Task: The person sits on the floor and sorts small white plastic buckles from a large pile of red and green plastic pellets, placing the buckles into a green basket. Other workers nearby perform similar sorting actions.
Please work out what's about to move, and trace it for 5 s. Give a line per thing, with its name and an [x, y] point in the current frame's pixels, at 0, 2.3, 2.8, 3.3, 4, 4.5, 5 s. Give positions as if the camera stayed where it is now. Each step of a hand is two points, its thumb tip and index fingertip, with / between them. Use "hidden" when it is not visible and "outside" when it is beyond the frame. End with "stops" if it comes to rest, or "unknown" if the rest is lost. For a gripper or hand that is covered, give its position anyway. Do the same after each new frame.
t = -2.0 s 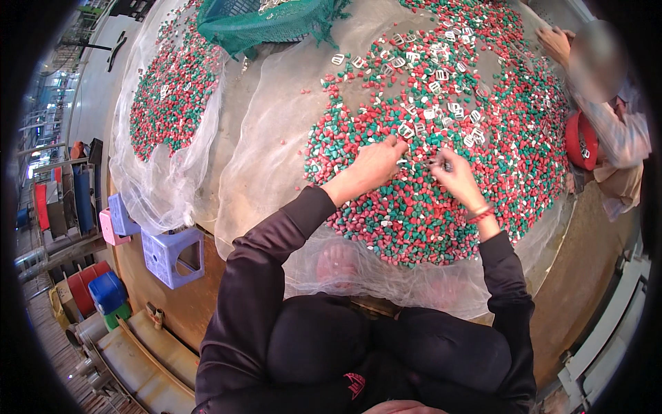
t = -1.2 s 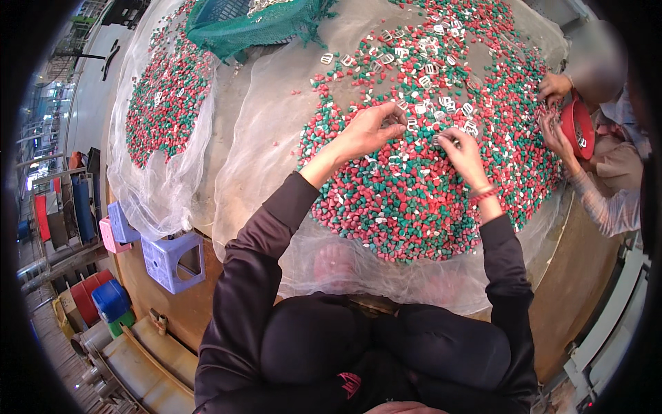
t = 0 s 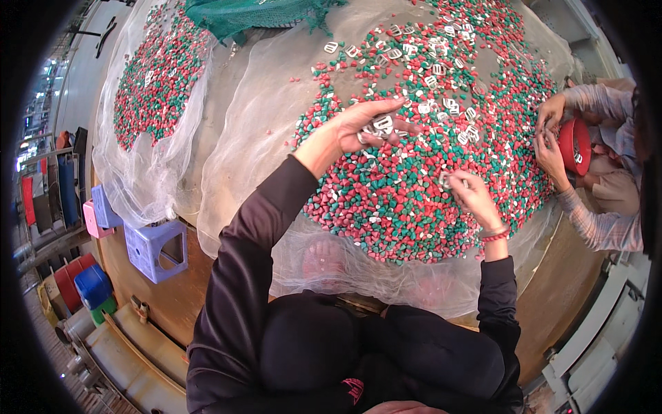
handful of white buckles: [379, 127] [333, 12] hidden hidden hidden hidden hidden
handful of white buckles: hidden hidden hidden hidden [399, 126] [388, 125] [397, 154]
left hand: [396, 95]/[397, 114] outside [425, 85]/[427, 87] [426, 167]/[435, 153] [399, 131]/[403, 120] [398, 139]/[400, 127] [399, 167]/[389, 148]

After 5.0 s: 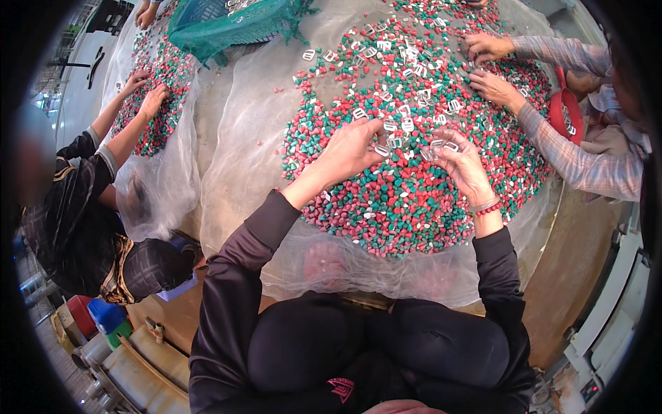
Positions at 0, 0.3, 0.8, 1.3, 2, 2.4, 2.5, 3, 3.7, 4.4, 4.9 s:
handful of white buckles: [382, 148] [398, 151] [401, 146] [396, 167] [391, 132] [358, 111] [401, 108] [369, 135] [384, 137] [396, 140] [337, 105]
left hand: [386, 161]/[374, 143] [401, 147]/[376, 156] [397, 153]/[402, 158] [398, 167]/[402, 159] [388, 113]/[395, 117] [375, 92]/[380, 101] [397, 114]/[395, 107] [380, 115]/[380, 133] [401, 146]/[396, 138] [403, 147]/[390, 143] [347, 88]/[351, 89]
right hand: [439, 146]/[434, 130] [437, 141]/[435, 133] [427, 148]/[421, 138] [414, 165]/[408, 159] [429, 150]/[419, 144] [433, 138]/[431, 144] [407, 139]/[419, 139] [449, 151]/[443, 149] [475, 146]/[468, 163] [451, 172]/[451, 170] [446, 150]/[447, 151]

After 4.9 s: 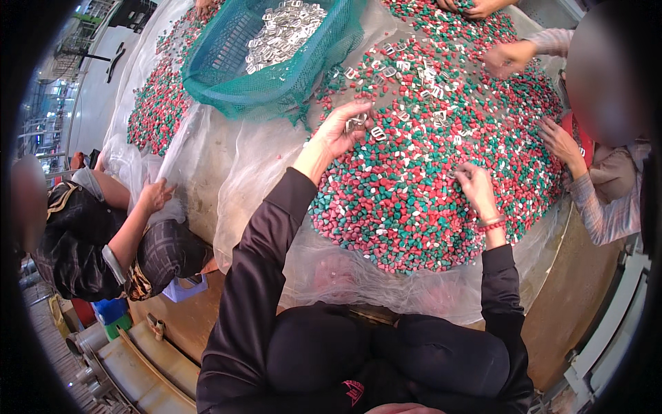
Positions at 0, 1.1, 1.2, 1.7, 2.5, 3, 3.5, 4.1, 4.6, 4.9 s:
handful of white buckles: [356, 123] [421, 165] [416, 158] [424, 174] [432, 180] [419, 204] [396, 192] hidden hidden hidden
handful of white buckles: hidden hidden hidden hidden hidden hidden hidden hidden [424, 144] [409, 143]
left hand: [366, 107]/[370, 108] [421, 167]/[414, 165] [413, 158]/[405, 160] [416, 173]/[420, 159] [422, 176]/[425, 165] [413, 202]/[421, 198] [398, 161]/[416, 165] outside [423, 144]/[426, 132] [400, 152]/[402, 140]
right hand: [458, 171]/[459, 172] [442, 176]/[434, 161] [443, 171]/[435, 157] [432, 179]/[425, 169] [438, 177]/[432, 179] [462, 169]/[456, 169] [408, 191]/[408, 164] [441, 127]/[438, 119] [427, 149]/[432, 121] [419, 150]/[413, 132]

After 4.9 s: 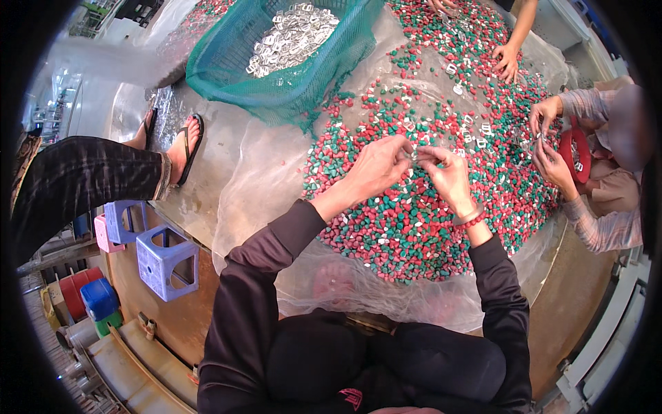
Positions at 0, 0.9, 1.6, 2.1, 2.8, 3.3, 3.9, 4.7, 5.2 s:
handful of white buckles: [415, 154] [431, 164] [426, 171] [382, 157] [414, 195] [414, 195] [403, 172] [388, 142] [390, 142]
left hand: [406, 163]/[408, 152] [421, 160]/[421, 149] [417, 161]/[432, 156] [389, 140]/[400, 159] [413, 187]/[419, 180] [412, 189]/[415, 193] [410, 131]/[408, 121] [402, 121]/[408, 128] [414, 146]/[410, 139]
right hand: [424, 162]/[419, 144] [442, 168]/[435, 157] [436, 174]/[430, 164] [441, 180]/[438, 171] [422, 197]/[415, 189] [436, 190]/[434, 179] [463, 157]/[470, 143] [440, 167]/[451, 158] [424, 185]/[423, 183]

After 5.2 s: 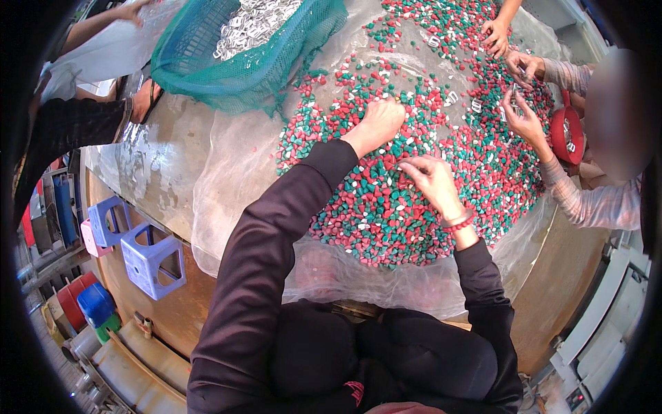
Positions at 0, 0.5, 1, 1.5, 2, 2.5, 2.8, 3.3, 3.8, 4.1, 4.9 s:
handful of white buckles: [366, 121] [369, 120] [371, 120] [357, 128] [367, 157] [376, 183] [381, 197] [334, 99] hidden hidden hidden
left hand: [395, 123]/[389, 116] [389, 136]/[389, 118] [375, 128]/[370, 119] [363, 99]/[374, 121] [364, 250]/[372, 254] [388, 112]/[399, 100] [393, 157]/[413, 188] [323, 65]/[342, 70] [212, 41]/[227, 33] [281, 57]/[319, 59] [412, 164]/[431, 169]
right hand: [406, 166]/[405, 164] [471, 141]/[461, 151] [410, 130]/[415, 121] [449, 157]/[450, 172] [447, 173]/[446, 150] [465, 160]/[467, 142] [451, 163]/[446, 161] [412, 203]/[408, 169] [383, 207]/[367, 183] [429, 121]/[422, 102] [469, 166]/[467, 148]

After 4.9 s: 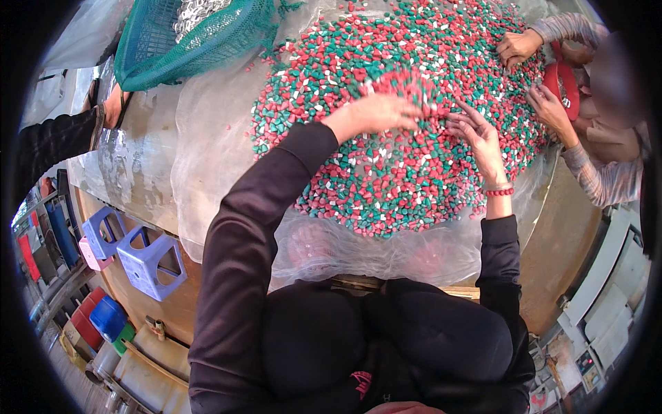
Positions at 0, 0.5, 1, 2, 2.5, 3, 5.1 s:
pile of red and green pellets: [398, 122] [407, 114] [404, 111] [405, 108] [396, 93] [417, 88] [406, 102]
left hand: [399, 124]/[420, 128] [273, 120]/[287, 101] [276, 157]/[270, 114] [386, 201]/[414, 168] [262, 90]/[261, 72] [391, 62]/[389, 42] [216, 174]/[210, 173]
right hand: [460, 122]/[456, 103] [412, 148]/[404, 144] [496, 120]/[505, 104] [416, 192]/[409, 179] [440, 165]/[431, 136] [546, 241]/[547, 238] [484, 228]/[491, 224]

